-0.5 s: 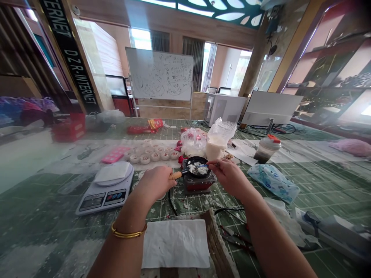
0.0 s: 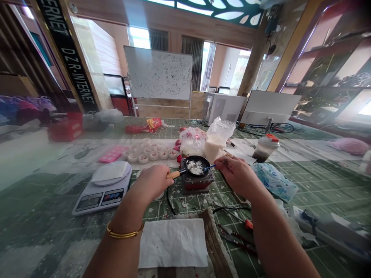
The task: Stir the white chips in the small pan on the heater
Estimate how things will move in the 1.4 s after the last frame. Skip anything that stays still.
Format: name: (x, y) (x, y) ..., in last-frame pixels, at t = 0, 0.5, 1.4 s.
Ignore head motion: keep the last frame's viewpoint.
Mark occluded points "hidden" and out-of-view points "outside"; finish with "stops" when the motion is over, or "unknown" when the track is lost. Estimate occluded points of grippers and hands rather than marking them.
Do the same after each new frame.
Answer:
small blue-handled stirring spoon: (209, 167) (200, 166) (202, 164)

